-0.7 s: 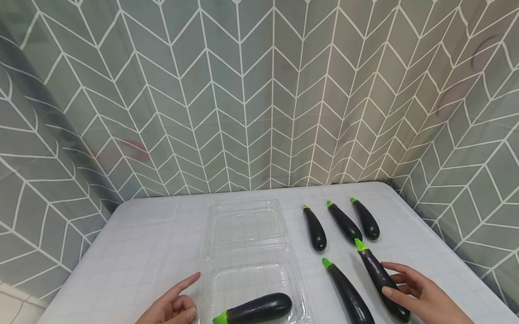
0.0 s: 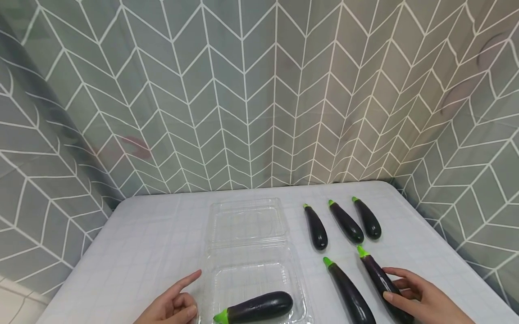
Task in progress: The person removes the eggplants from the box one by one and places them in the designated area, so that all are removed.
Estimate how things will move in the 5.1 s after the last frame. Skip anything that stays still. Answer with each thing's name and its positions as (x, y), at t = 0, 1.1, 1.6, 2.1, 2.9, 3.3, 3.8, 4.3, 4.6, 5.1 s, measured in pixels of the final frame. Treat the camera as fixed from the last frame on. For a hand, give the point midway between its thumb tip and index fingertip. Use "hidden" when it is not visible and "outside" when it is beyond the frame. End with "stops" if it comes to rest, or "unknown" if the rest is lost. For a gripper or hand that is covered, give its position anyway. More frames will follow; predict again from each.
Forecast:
right hand: (386, 282) (386, 285) (386, 284) (386, 282) (393, 278) (388, 261) (343, 244) (290, 254) (267, 266) (243, 291)

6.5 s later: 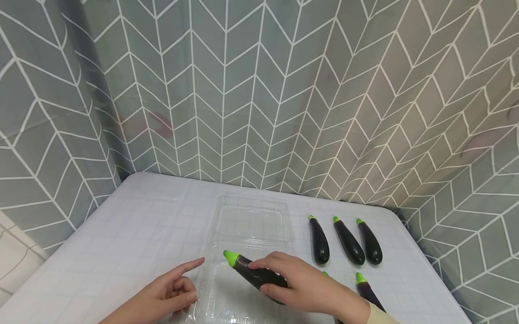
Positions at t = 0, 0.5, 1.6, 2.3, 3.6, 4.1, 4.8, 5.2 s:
dark purple eggplant with green stem: (259, 277) (288, 261) (336, 257) (371, 266) (412, 302) (408, 304) stops
right hand: (254, 281) (284, 263) (334, 255) (369, 259) (411, 291) (409, 296) stops

